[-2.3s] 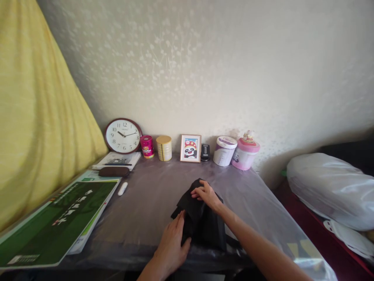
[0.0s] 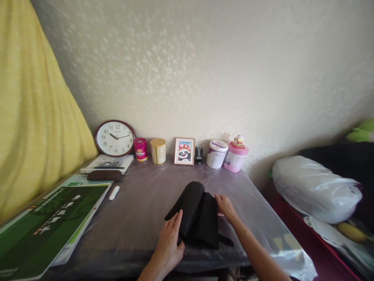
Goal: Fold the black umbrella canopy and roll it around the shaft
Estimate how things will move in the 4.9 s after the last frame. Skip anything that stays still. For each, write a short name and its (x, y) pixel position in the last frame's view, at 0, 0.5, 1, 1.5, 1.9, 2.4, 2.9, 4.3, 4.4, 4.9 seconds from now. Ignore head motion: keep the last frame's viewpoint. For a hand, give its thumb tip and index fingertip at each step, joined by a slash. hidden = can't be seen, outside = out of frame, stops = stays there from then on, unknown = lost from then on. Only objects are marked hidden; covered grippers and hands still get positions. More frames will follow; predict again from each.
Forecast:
left hand: (177, 242)/(181, 210) (177, 241)/(180, 210) (178, 245)/(182, 212) (178, 246)/(181, 219) (177, 242)/(176, 221) (176, 249)/(186, 215) (177, 248)/(186, 214) (174, 234)/(176, 207) (174, 233)/(176, 207) (175, 239)/(179, 210)
right hand: (214, 194)/(212, 201) (219, 199)/(217, 205) (208, 190)/(209, 199) (193, 186)/(194, 185) (189, 190)/(187, 193) (186, 202)/(182, 201) (194, 185)/(191, 182) (215, 198)/(212, 203) stops

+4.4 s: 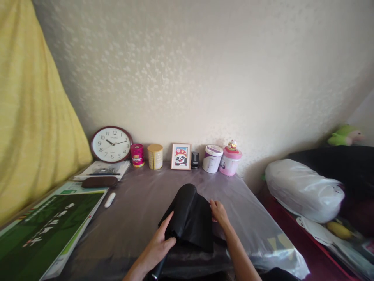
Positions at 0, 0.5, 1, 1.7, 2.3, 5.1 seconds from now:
black folding umbrella: (185, 215) (187, 216) (187, 216) (183, 216) (184, 217) (200, 221)
left hand: (172, 238)/(173, 212) (173, 244)/(177, 214) (174, 248)/(178, 216) (173, 249)/(179, 222) (174, 252)/(183, 220) (187, 247)/(185, 219)
right hand: (212, 200)/(209, 207) (212, 203)/(210, 208) (207, 191)/(205, 201) (190, 190)/(190, 190) (183, 199)/(181, 196) unknown

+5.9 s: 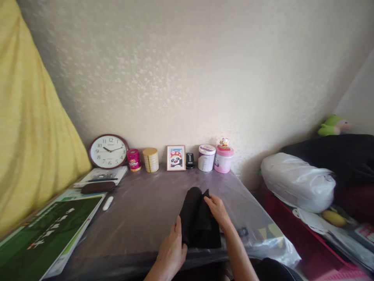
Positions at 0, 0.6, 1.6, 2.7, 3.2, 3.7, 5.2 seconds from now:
right hand: (205, 197)/(205, 203) (186, 198)/(185, 198) (185, 198)/(183, 204) (210, 206)/(210, 206) (190, 193)/(190, 193) (185, 197)/(185, 194) (194, 188)/(192, 187)

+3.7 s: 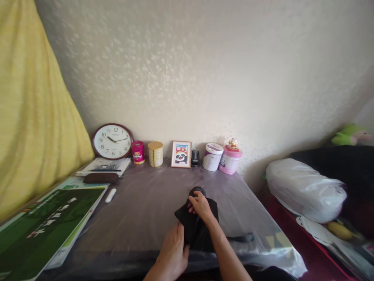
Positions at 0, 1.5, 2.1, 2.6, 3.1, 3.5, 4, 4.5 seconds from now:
right hand: (190, 197)/(191, 194) (200, 188)/(197, 186) (215, 208)/(213, 209) (210, 207)/(209, 206) (194, 196)/(195, 193) (189, 197)/(187, 197) (187, 201)/(184, 203) (185, 207)/(180, 209)

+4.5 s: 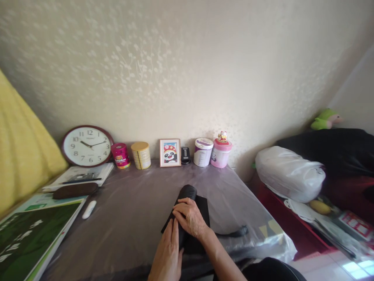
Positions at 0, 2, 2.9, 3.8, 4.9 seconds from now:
left hand: (174, 246)/(177, 220) (168, 248)/(170, 217) (168, 249)/(168, 219) (168, 248)/(167, 222) (167, 248)/(166, 222)

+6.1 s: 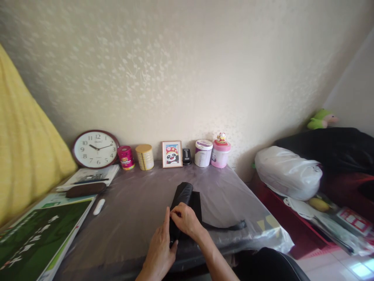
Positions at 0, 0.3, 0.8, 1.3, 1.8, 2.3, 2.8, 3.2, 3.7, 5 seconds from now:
left hand: (172, 239)/(167, 210) (172, 239)/(168, 211) (172, 239)/(169, 215) (170, 239)/(168, 217) (171, 240)/(169, 216) (171, 238)/(168, 216) (172, 238)/(168, 216) (172, 238)/(167, 216) (172, 238)/(167, 216) (171, 246)/(176, 221)
right hand: (173, 213)/(169, 217) (174, 214)/(169, 217) (174, 213)/(170, 210) (175, 199)/(171, 199) (197, 188)/(196, 185) (197, 199)/(195, 199) (192, 200)/(188, 198) (195, 204)/(190, 200) (195, 205)/(189, 201) (181, 198)/(192, 194)

